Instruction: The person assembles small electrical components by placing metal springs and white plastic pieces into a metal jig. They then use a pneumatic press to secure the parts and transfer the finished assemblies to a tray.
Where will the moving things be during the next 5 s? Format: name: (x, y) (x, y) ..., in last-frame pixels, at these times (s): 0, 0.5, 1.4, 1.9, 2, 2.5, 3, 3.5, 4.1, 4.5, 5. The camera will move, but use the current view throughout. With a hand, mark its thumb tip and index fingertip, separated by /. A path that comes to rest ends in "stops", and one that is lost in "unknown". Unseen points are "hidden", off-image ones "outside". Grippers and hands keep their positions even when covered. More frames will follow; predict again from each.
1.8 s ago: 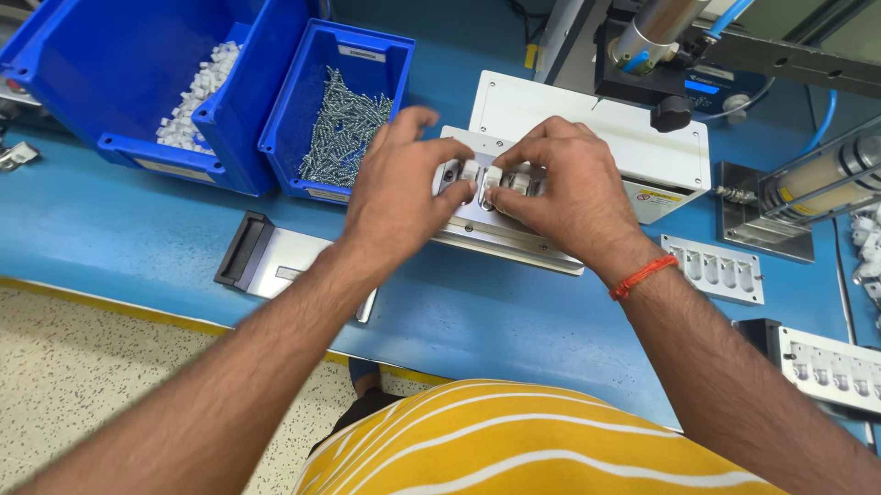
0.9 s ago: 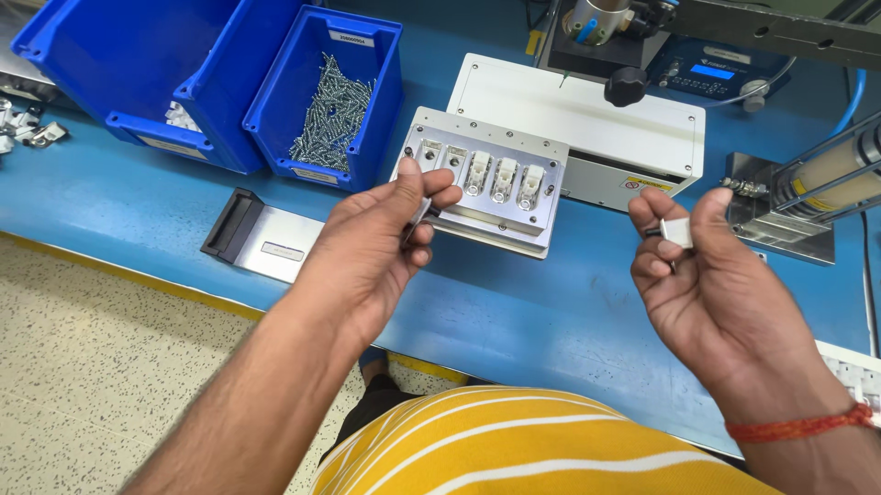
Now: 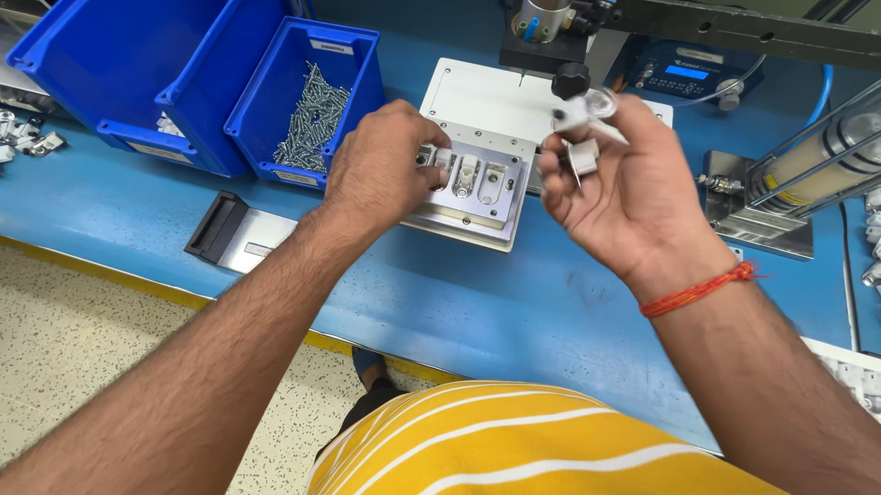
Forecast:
handful of white plastic and metal assemblies: (582, 135) (381, 155) (176, 186) (33, 199) outside hidden hidden hidden hidden hidden hidden
five-slot metal jig plate: (458, 177) (458, 177) (458, 177) (458, 177) (458, 177) (458, 177) (419, 179) (409, 163) (292, 96) (557, 311) (547, 237)
metal jig plate with white parts: (847, 374) (847, 374) (847, 374) (847, 374) (847, 374) (847, 374) (847, 374) (847, 374) (847, 374) (847, 374) (823, 376)
left hand: (442, 181)/(440, 151) (363, 121)/(404, 124) (195, 129)/(239, 122) (3, 178)/(47, 166) outside outside outside (216, 232)/(236, 215) (256, 162)/(291, 156) (326, 266)/(341, 258) (360, 282)/(372, 272)
right hand: (588, 92)/(573, 124) (483, 178)/(500, 145) (132, 190)/(107, 121) (86, 191)/(106, 147) (136, 219)/(159, 186) (193, 285)/(235, 260) (357, 221)/(367, 122) (401, 208)/(409, 121) (387, 188)/(364, 76) (555, 362)/(575, 293) (566, 280)/(561, 221)

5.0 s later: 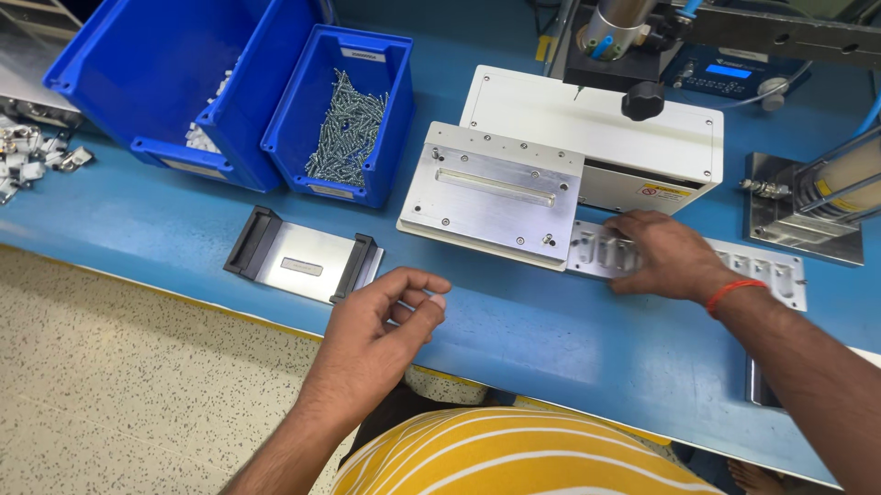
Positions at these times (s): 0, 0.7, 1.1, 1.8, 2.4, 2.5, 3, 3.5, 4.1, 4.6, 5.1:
five-slot metal jig plate: (619, 253) (723, 274) stops
metal jig plate with white parts: (842, 379) (858, 382) (838, 303) (490, 172) (499, 201) stops
five-slot metal jig plate: (754, 274) (837, 295) stops
left hand: (442, 307)/(448, 294) (417, 315)/(428, 305) (419, 303)/(404, 257) (453, 315)/(431, 201) (451, 324)/(451, 213) (457, 324)/(449, 214) (423, 338)/(391, 231) (321, 249)/(321, 207) (380, 163)/(384, 113) (333, 123)/(349, 111) (331, 116)/(342, 108)
right hand: (619, 287)/(612, 227) (842, 435)/(829, 326) (778, 392)/(797, 287) (486, 231)/(493, 143) (534, 228)/(573, 154) (612, 187)/(629, 161) outside (651, 173)/(648, 181) (513, 389)/(576, 321) (508, 387)/(571, 321) unknown

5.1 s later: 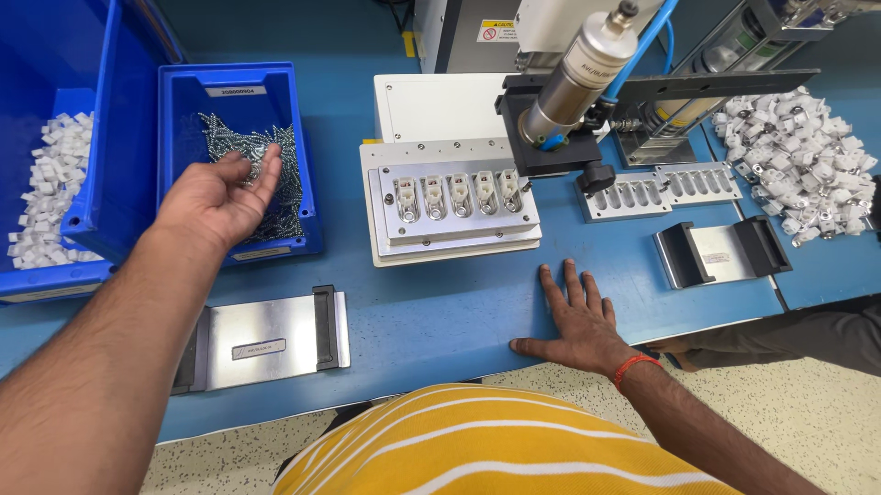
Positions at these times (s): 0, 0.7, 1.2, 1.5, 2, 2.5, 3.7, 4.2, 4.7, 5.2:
small bunch of metal springs: (251, 172) (241, 177) (384, 310) (488, 328) (551, 325) (583, 341) (578, 263) (521, 248) (559, 262) (573, 288)
left hand: (249, 154)/(248, 142) (231, 163)/(233, 148) (387, 299)/(389, 282) (494, 308)/(491, 300) (569, 306)/(561, 299) (592, 313)/(588, 319) (583, 264)/(580, 247) (530, 243)/(523, 239) (559, 250)/(556, 257) (577, 264)/(586, 266)

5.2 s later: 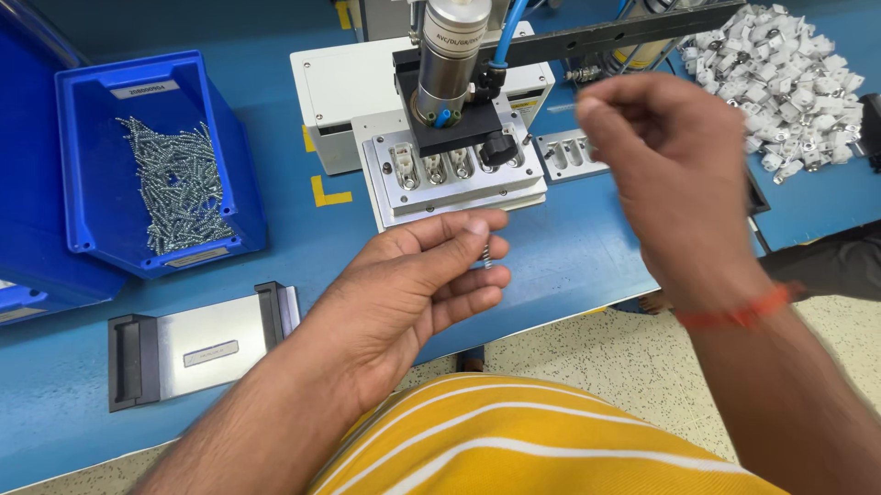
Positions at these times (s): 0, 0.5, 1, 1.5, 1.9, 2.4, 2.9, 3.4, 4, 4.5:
small bunch of metal springs: (486, 254) (439, 245) (438, 238) (438, 222) (450, 219) (436, 216) (425, 217) (399, 223) (389, 239) (400, 228)
left hand: (481, 229)/(503, 230) (441, 256)/(458, 233) (441, 248)/(457, 235) (444, 238)/(459, 228) (451, 239)/(462, 227) (438, 233)/(450, 221) (425, 235)/(440, 224) (396, 247)/(409, 233) (390, 257)/(407, 247) (390, 243)/(409, 237)
right hand: (581, 108)/(576, 104) (528, 121)/(535, 118) (541, 111)/(546, 119) (586, 99)/(579, 106) (553, 106)/(558, 107) (530, 126)/(532, 112) (472, 138)/(479, 124) (406, 194)/(392, 109) (399, 242)/(382, 225) (410, 229)/(399, 210)

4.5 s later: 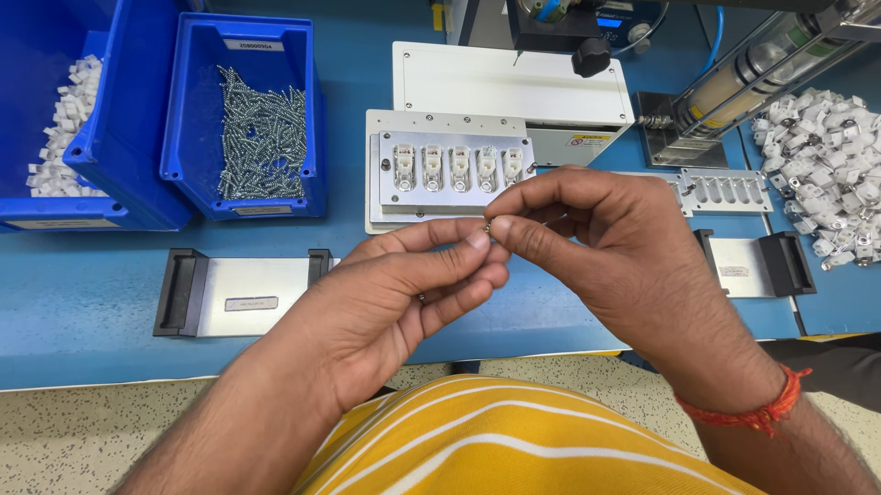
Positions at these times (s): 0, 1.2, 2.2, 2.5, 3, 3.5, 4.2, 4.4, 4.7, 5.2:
small bunch of metal springs: (489, 230) hidden (444, 207) (441, 204) (459, 196) (483, 190) (371, 233) (371, 229) (377, 220) (377, 216)
left hand: (476, 242)/(489, 241) (480, 198)/(501, 215) (439, 212)/(449, 222) (438, 207)/(449, 220) (450, 203)/(467, 215) (474, 182)/(483, 221) (387, 240)/(393, 212) (387, 233)/(377, 196) (390, 213)/(383, 187) (388, 211)/(381, 188)
right hand: (502, 233)/(492, 213) (524, 180)/(503, 199) (532, 154)/(537, 154) (534, 153)/(539, 149) (522, 155)/(527, 135) (498, 203)/(488, 183) (481, 153)/(483, 147) stops

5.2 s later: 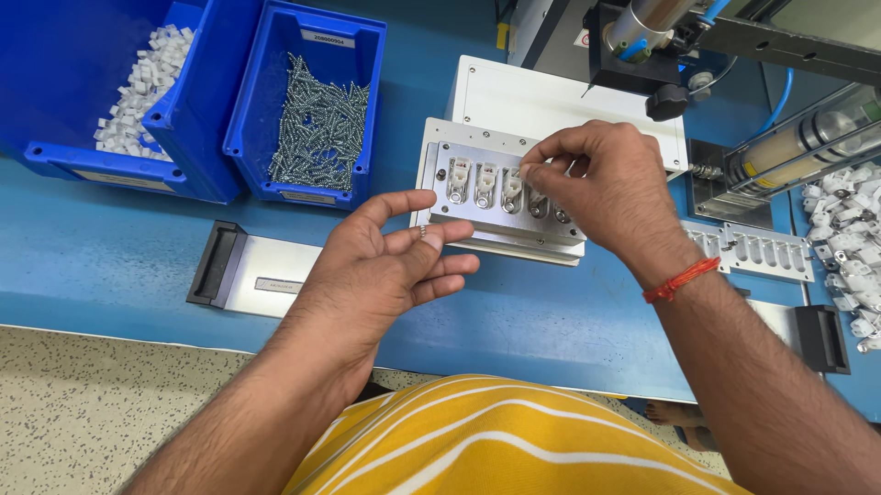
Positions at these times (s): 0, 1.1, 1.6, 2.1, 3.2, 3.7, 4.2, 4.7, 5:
small bunch of metal springs: (423, 230) (469, 220) hidden hidden hidden hidden hidden hidden hidden
left hand: (437, 227)/(430, 201) (467, 235)/(475, 167) (472, 200)/(461, 95) (301, 154)/(321, 118) (337, 161)/(344, 148) (342, 162)/(345, 131) (329, 142)/(340, 125) (319, 112)/(301, 84) (385, 147)/(378, 102)
right hand: (529, 180)/(534, 171) (517, 220)/(509, 201) (519, 182)/(517, 169) (497, 172)/(501, 166) (476, 171)/(477, 151) (491, 189)/(492, 166) (503, 191)/(506, 170) (500, 199)/(501, 177) (486, 195)/(481, 153)

